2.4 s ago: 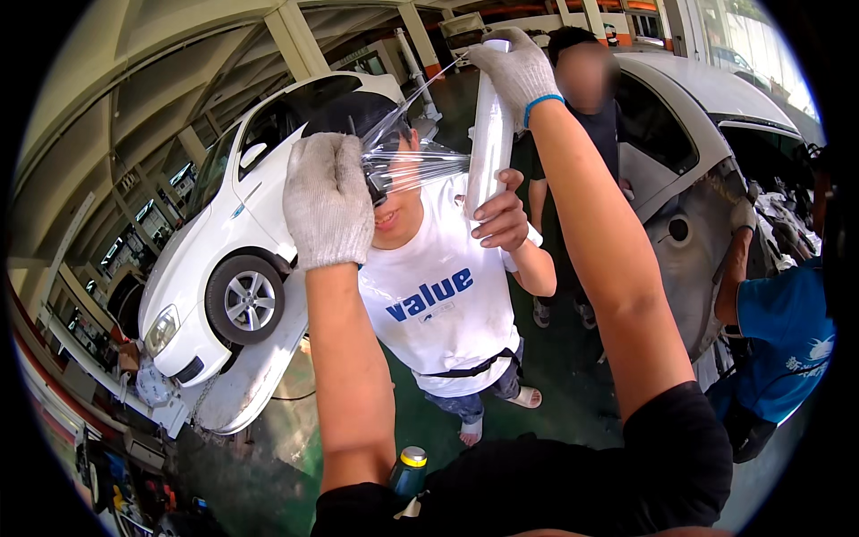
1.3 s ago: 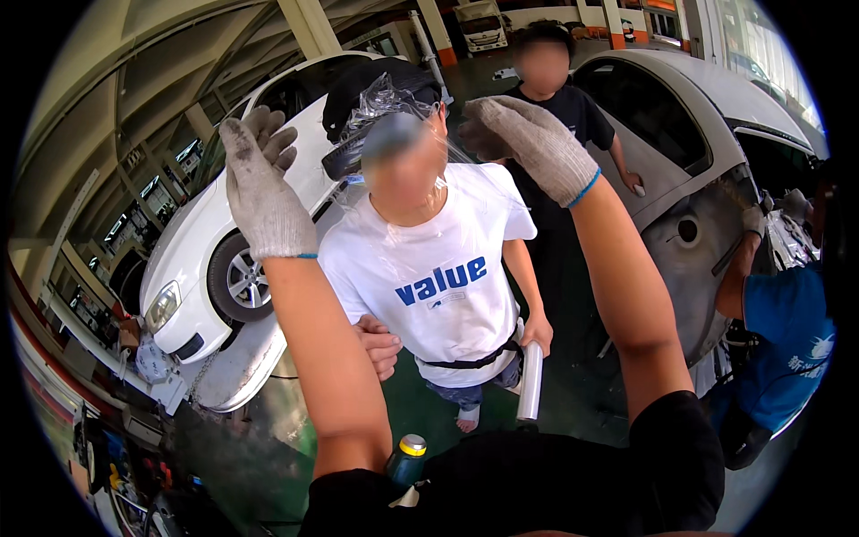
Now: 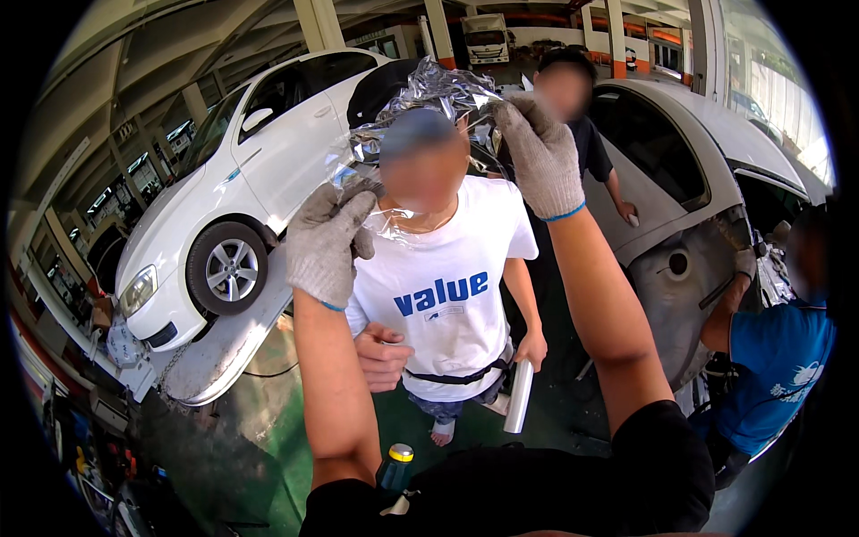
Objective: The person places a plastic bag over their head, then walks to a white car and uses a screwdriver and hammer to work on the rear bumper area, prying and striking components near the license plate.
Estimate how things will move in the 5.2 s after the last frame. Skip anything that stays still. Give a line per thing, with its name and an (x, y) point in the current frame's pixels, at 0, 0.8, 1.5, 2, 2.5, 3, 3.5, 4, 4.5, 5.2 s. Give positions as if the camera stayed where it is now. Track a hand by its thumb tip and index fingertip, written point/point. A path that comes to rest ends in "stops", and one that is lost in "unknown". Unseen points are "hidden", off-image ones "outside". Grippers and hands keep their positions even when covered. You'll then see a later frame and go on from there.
sheet of clear plastic wrap: (419, 124) (417, 126) (406, 114) (382, 83) (370, 72) (368, 75) (377, 87) (381, 87) (395, 101) (414, 115)
left hand: (368, 197)/(367, 186) (357, 188)/(364, 179) (331, 150)/(340, 147) (322, 111)/(338, 109) (319, 103)/(335, 99) (313, 101)/(325, 95) (319, 113)/(333, 99) (317, 108)/(338, 98) (346, 133)/(367, 110) (333, 120)/(354, 108)
right hand: (502, 111)/(496, 109) (499, 126)/(501, 113) (475, 96)/(477, 85) (446, 59)/(447, 50) (415, 47)/(420, 44) (396, 44)/(402, 42) (393, 57)/(384, 51) (412, 25)/(390, 7) (318, 78)/(343, 53) (376, 103)/(386, 78)

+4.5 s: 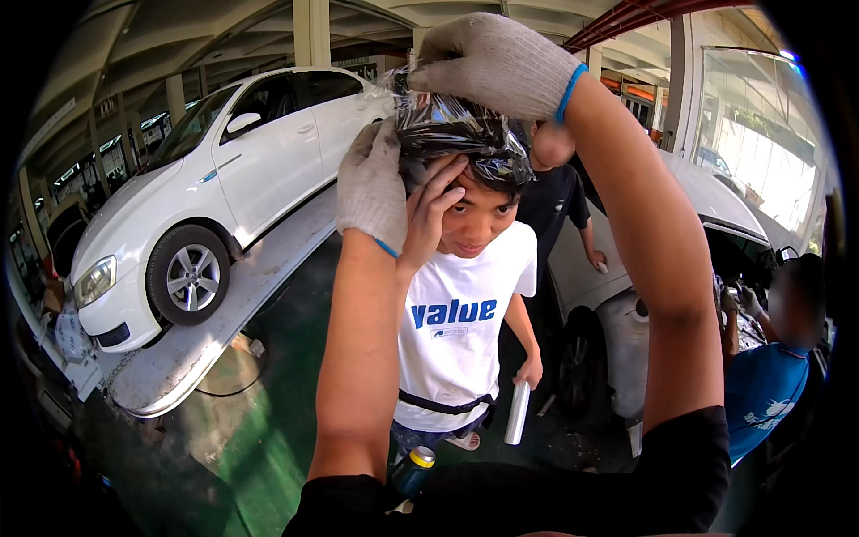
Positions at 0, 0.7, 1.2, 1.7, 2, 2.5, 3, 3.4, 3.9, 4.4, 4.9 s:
sheet of clear plastic wrap: (454, 129) (465, 146) (466, 146) (441, 158) (445, 150) (439, 127) (430, 127) (429, 122) (434, 151) (454, 171) (430, 147)
left hand: (396, 149)/(417, 131) (398, 133)/(415, 126) (402, 142)/(420, 135) (398, 143)/(416, 136) (387, 155)/(402, 138) (424, 143)/(406, 111) (432, 132)/(414, 115) (423, 136)/(411, 117) (449, 170)/(432, 141) (464, 190)/(443, 153) (389, 213)/(363, 186)
right hand: (415, 85)/(429, 68) (448, 127)/(448, 104) (472, 41)/(471, 30) (462, 140)/(452, 119) (475, 106)/(464, 81) (483, 166)/(502, 111) (512, 151)/(505, 136) (505, 139)/(500, 119) (473, 106)/(446, 99) (443, 122)/(439, 112) (475, 143)/(470, 113)

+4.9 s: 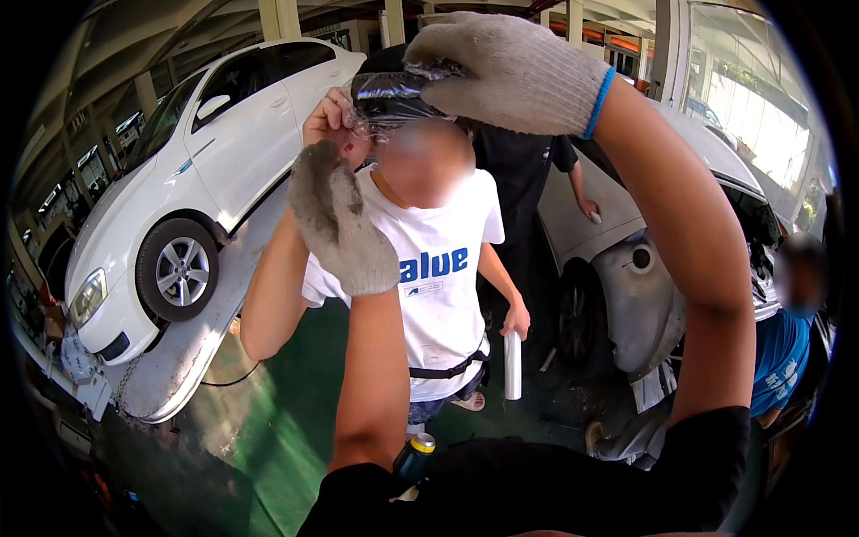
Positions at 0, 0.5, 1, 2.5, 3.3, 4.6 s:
sheet of clear plastic wrap: (396, 98) (497, 330) stops
left hand: (347, 170)/(318, 145) (399, 279)/(398, 257) (438, 418)/(433, 429) (370, 475)/(372, 483) (399, 499)/(400, 506) (387, 503)/(387, 510)
right hand: (432, 81)/(426, 51) (616, 131)/(605, 103) (559, 461)/(560, 458) (538, 504)/(535, 508) (559, 512)/(559, 516) (545, 504)/(544, 507)

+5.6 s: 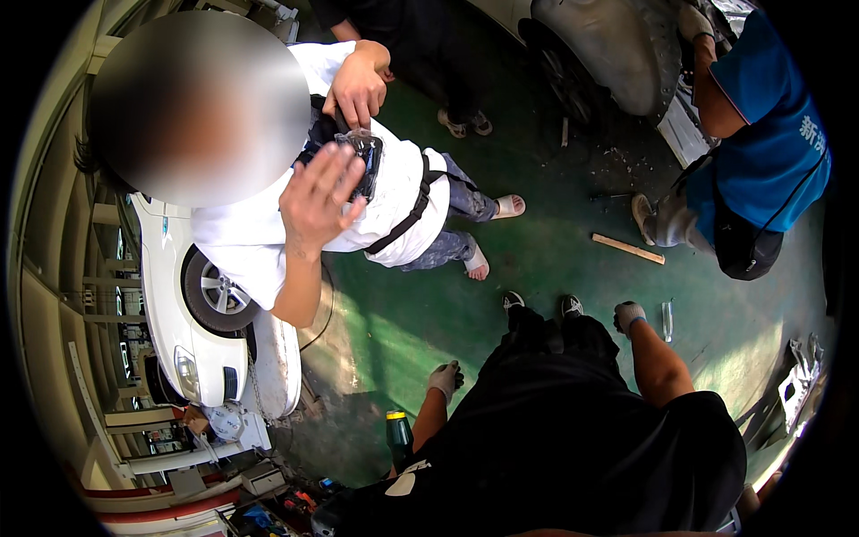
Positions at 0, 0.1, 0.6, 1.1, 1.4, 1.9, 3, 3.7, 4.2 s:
green and yellow screwdriver: (399, 434) (399, 434) (399, 434) (399, 434) (399, 434) (399, 434) (399, 434) (431, 485) (414, 464)
left hand: (455, 359)/(458, 367) (455, 360)/(457, 368) (458, 360)/(461, 367) (463, 358)/(466, 365) (462, 359)/(465, 366) (461, 355)/(465, 363) (473, 382)/(479, 388) (460, 402)/(465, 407) (430, 417)/(435, 423)
right hand: (616, 308)/(614, 314) (615, 309)/(613, 315) (615, 309)/(614, 315) (619, 310)/(620, 317) (619, 313)/(620, 320) (619, 306)/(619, 314) (462, 280)/(446, 261) (374, 504)/(366, 498) (369, 481)/(369, 475)

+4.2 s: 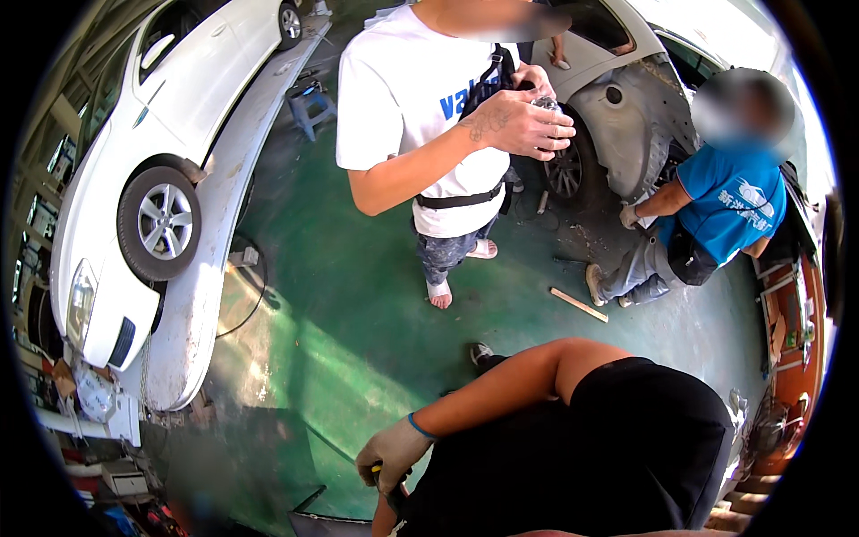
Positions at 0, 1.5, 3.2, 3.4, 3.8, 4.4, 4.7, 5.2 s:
green and yellow screwdriver: (387, 483) (349, 293) (253, 186) (273, 149) (283, 133) (303, 84) (312, 66) (326, 68)
left hand: (388, 434)/(393, 442) (276, 333)/(276, 335) (264, 170)/(264, 178) (284, 136)/(283, 143) (305, 118)/(304, 124) (321, 85)/(319, 88) (320, 60)/(318, 61) (335, 56)/(332, 59)
right hand: (386, 487)/(374, 483) (338, 290)/(352, 287) (378, 180)/(380, 186) (366, 175)/(363, 182) (401, 124)/(403, 128) (433, 16)/(431, 16) outside outside

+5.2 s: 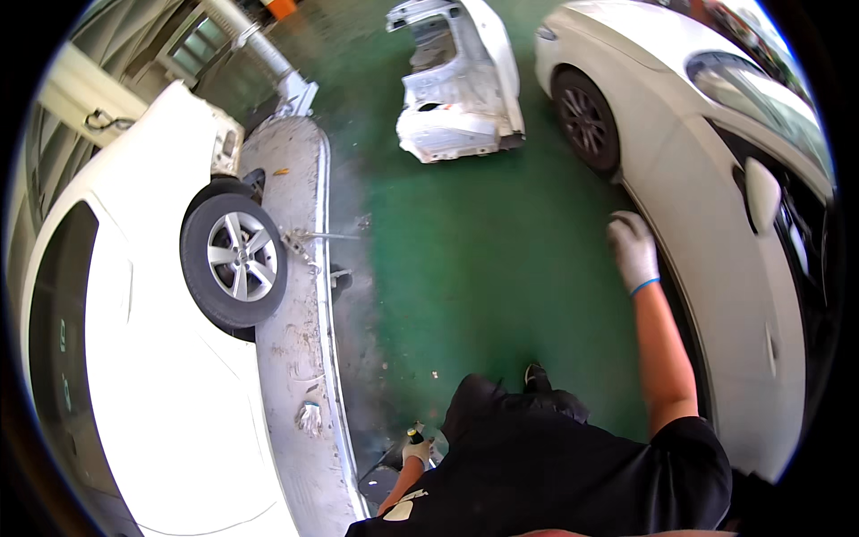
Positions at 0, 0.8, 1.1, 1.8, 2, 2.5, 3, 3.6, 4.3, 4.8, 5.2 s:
green and yellow screwdriver: (415, 438) (382, 137) (359, 84) (229, 61) (196, 62) (226, 57) (250, 55) (163, 110) (137, 146) (137, 165) (139, 163)
left hand: (433, 436)/(428, 438) (382, 150)/(382, 144) (289, 112)/(280, 119) (136, 111)/(127, 120) (148, 110)/(138, 122) (156, 107)/(145, 117) (150, 117)/(151, 119) (141, 109)/(142, 111) (157, 104)/(164, 100) (171, 93)/(176, 79) (165, 95)/(170, 82)
right hand: (616, 230)/(614, 221) (370, 140)/(369, 131) (359, 80)/(358, 79) (224, 68)/(227, 67) (192, 68)/(197, 67) (327, 54)/(331, 55) (248, 54)/(249, 54) (162, 109)/(164, 115) (133, 150)/(132, 153) (132, 170)/(133, 173) (135, 168)/(134, 172)

